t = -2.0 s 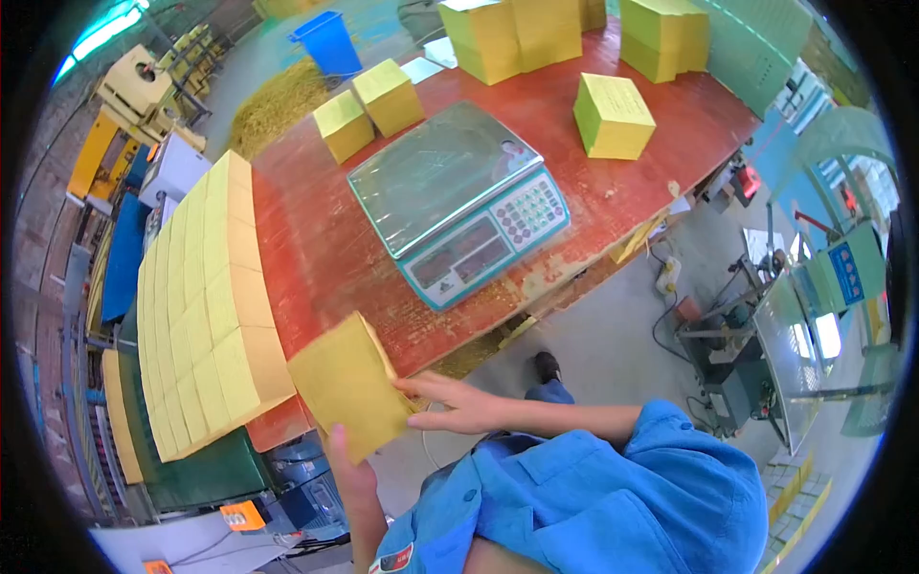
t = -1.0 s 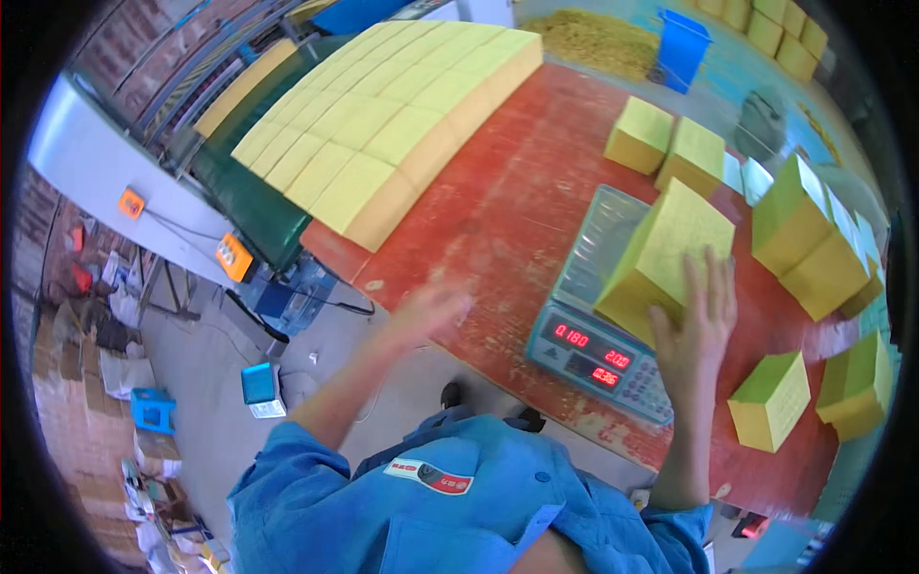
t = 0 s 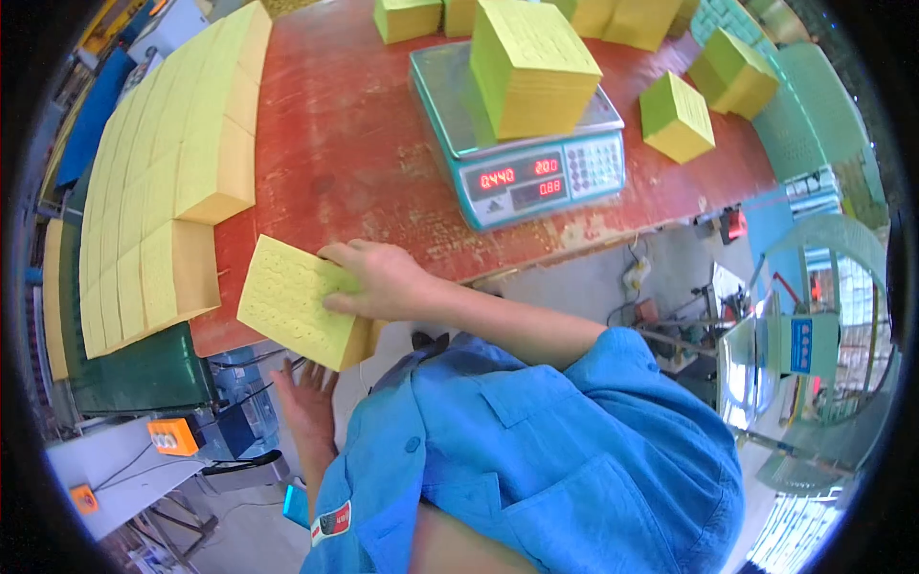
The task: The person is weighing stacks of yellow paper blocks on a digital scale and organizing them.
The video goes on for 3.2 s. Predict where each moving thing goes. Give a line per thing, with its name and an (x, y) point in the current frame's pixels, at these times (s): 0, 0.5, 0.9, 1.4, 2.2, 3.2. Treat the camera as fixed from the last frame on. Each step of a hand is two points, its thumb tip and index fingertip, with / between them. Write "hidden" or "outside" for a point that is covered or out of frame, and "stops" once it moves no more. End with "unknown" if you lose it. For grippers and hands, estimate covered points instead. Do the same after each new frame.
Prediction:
yellow paper block: (306, 304) (313, 323) (388, 147) (495, 5) (533, 36) (533, 36)
left hand: (276, 367)/(290, 353) (289, 357)/(300, 333) (301, 194)/(312, 156) outside outside (324, 292)/(290, 286)
right hand: (333, 305)/(330, 258) (355, 328)/(345, 266) (535, 115)/(485, 134) (574, 11)/(555, 23) (589, 17)/(561, 19) (638, 173)/(631, 163)

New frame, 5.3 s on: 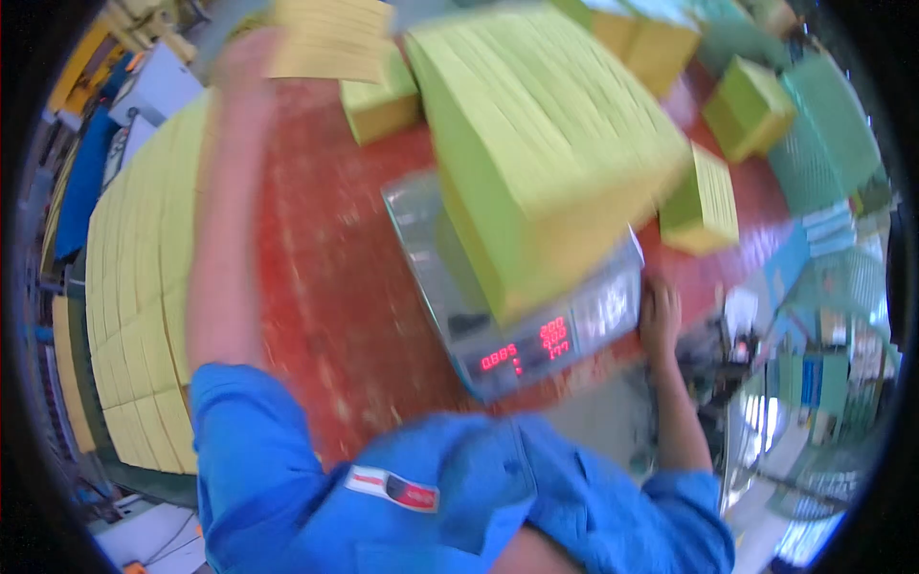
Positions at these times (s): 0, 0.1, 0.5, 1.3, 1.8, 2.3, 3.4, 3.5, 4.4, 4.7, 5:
thin sheaf of yellow paper: (330, 39) (272, 91) (417, 454) (648, 571) (613, 56) (608, 75) hidden hidden (660, 106) (613, 65) (635, 63)
left hand: (278, 37)/(280, 31) (195, 97)/(207, 89) (355, 486)/(354, 483) (370, 431)/(372, 375) (433, 20)/(429, 57) (449, 44)/(444, 82) (344, 407)/(313, 394) (344, 409)/(314, 395) (589, 225)/(608, 149) (564, 124)/(549, 92) (571, 105)/(560, 85)
right hand: (653, 297)/(654, 281) (657, 290)/(659, 277) (585, 380)/(558, 393) (622, 367)/(575, 311) (593, 20)/(572, 8) (586, 38)/(575, 26) (662, 287)/(659, 279) stops

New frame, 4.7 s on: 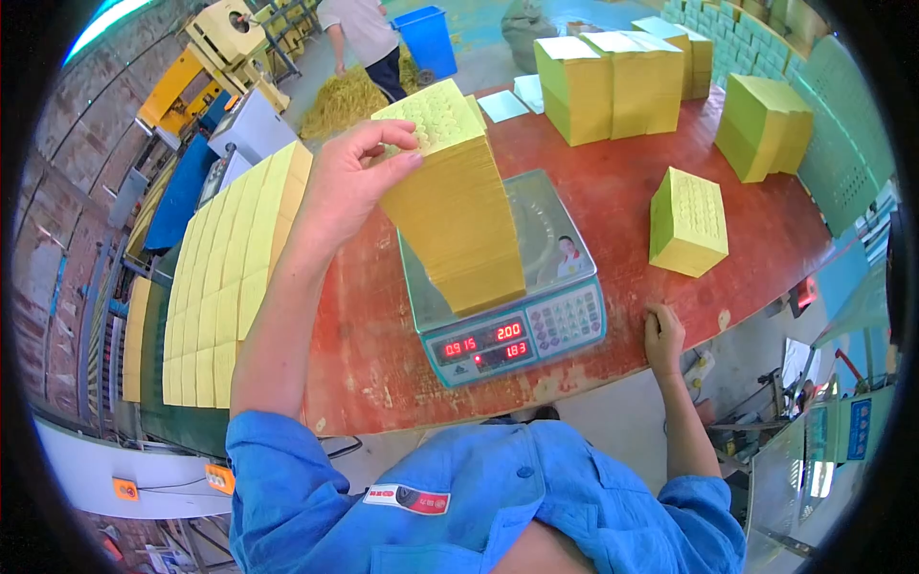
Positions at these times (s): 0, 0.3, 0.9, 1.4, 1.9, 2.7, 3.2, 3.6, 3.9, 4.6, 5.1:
yellow paper block: (474, 270) (474, 270) (474, 270) (474, 270) (474, 270) (474, 270) (473, 263) (465, 281) (458, 289) (766, 267) (774, 245)
yellow paper block: (442, 175) (442, 175) (442, 175) (442, 175) (442, 175) (441, 207) (478, 180) (454, 216) (450, 221) (769, 261) (762, 250)
thin sheaf of yellow paper: (431, 121) (422, 117) (395, 353) (346, 334) (426, 106) (443, 115) (453, 120) stops
left hand: (414, 160)/(414, 146) (400, 150)/(395, 143) (424, 418)/(416, 406) (340, 360)/(349, 349) (424, 108)/(435, 104) (354, 139)/(357, 117) (394, 123)/(406, 143) (357, 185)/(375, 196) (366, 178)/(384, 186) (721, 264)/(707, 176) (716, 275)/(702, 248)
right hand: (654, 315)/(651, 308) (653, 315)/(649, 308) (465, 380)/(437, 337) (423, 380)/(410, 353) (668, 367)/(671, 354) (647, 343)/(642, 331) (499, 162)/(482, 166) (531, 261)/(524, 245) (498, 312)/(473, 320) (779, 302)/(775, 273) (797, 283)/(801, 251)

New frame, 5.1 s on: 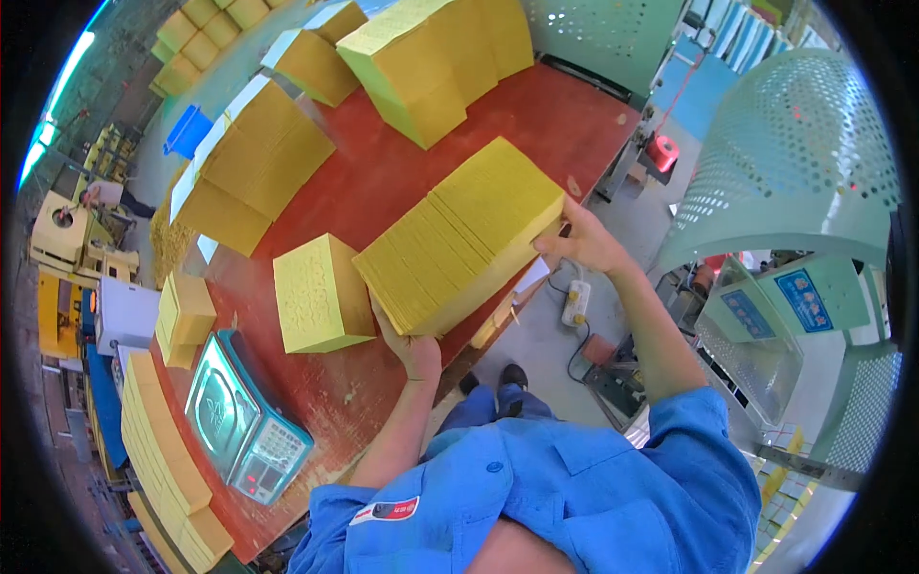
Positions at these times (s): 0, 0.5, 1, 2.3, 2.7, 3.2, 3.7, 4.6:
yellow paper block: (498, 201) (501, 187) (388, 199) (386, 168) (385, 146) (358, 147) stops
yellow paper block: (416, 273) (413, 234) (294, 203) (338, 109) (340, 90) (332, 98) stops
yellow paper block: (179, 485) (179, 485) (179, 485) (179, 485) (179, 485) (179, 485) (189, 487) (264, 553)
left hand: (410, 310)/(379, 290) (399, 262)/(380, 231) (267, 232)/(278, 207) (319, 108)/(336, 119) (324, 78)/(353, 95) (225, 393)/(217, 377) (184, 488)/(173, 493) (261, 565)/(244, 556)
right hand: (538, 248)/(535, 191) (522, 223)/(522, 183) (412, 174)/(392, 184) (413, 198)/(420, 190) (415, 182)/(415, 164) (446, 166)/(439, 162) (268, 498)/(263, 500) (296, 564)/(294, 549)

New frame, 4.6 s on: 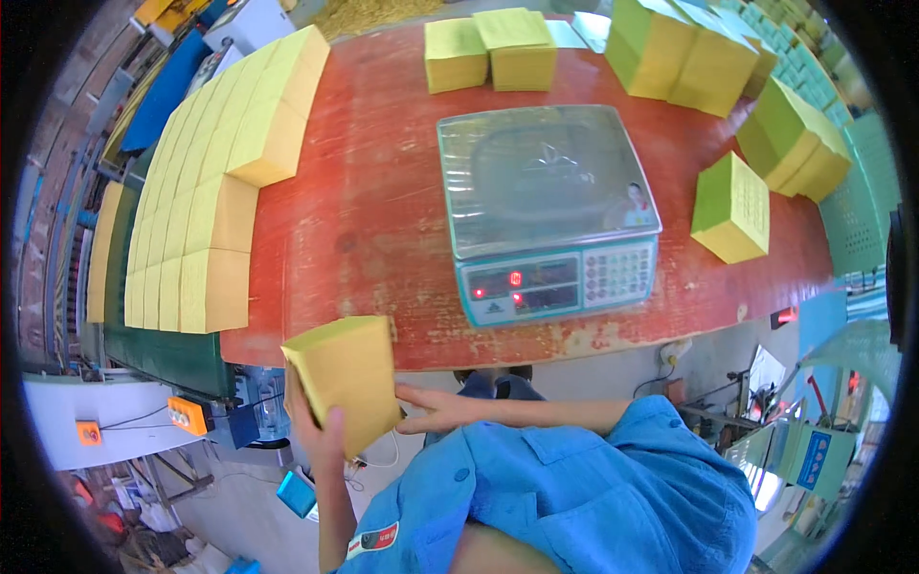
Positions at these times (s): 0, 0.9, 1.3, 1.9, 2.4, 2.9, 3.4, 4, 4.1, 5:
yellow paper block: (345, 382) (530, 154) (538, 179) stops
yellow paper block: (266, 143) (266, 143) (271, 145) (334, 299) (344, 382) (349, 365) (319, 366) (578, 28) (581, 30) (544, 81)
left hand: (341, 405)/(298, 369) (457, 232)/(510, 253) (286, 124)/(253, 114) (329, 344)/(336, 288) (322, 400)/(336, 379) (328, 397)/(337, 370) (267, 414)/(282, 371) outside outside (481, 5)/(506, 32)
right hand: (399, 425)/(382, 395) (558, 200)/(562, 141) (526, 253)/(524, 177) (356, 266)/(354, 223) (373, 385)/(357, 342) (374, 363)/(367, 327) (404, 333)/(407, 292) (676, 67)/(612, 69) (671, 58)/(614, 64) (595, 112)/(581, 107)

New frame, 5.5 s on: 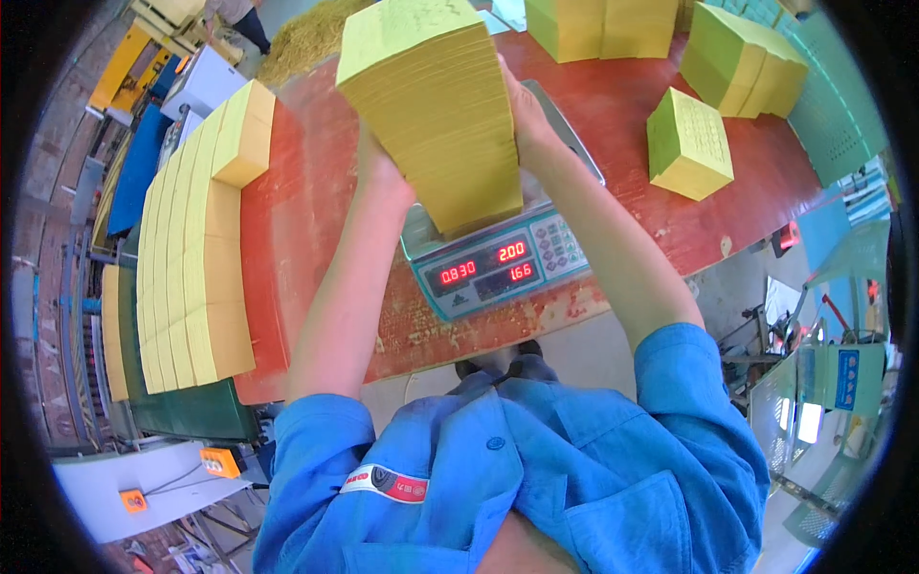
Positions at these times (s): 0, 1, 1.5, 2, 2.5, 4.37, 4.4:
thin sheaf of yellow paper: (428, 37) (428, 37) (428, 37) (428, 37) (425, 38) (347, 84) (336, 95)
left hand: (376, 91)/(413, 83) (340, 340)/(315, 320) (328, 317)/(313, 303) (380, 81)/(376, 77) (419, 62)/(410, 47) (297, 93)/(304, 98) (289, 109)/(297, 115)
right hand: (497, 57)/(471, 53) (641, 224)/(639, 202) (638, 223)/(639, 199) (653, 233)/(653, 210) (660, 249)/(666, 232) (641, 221)/(643, 200) (642, 223)/(645, 202)

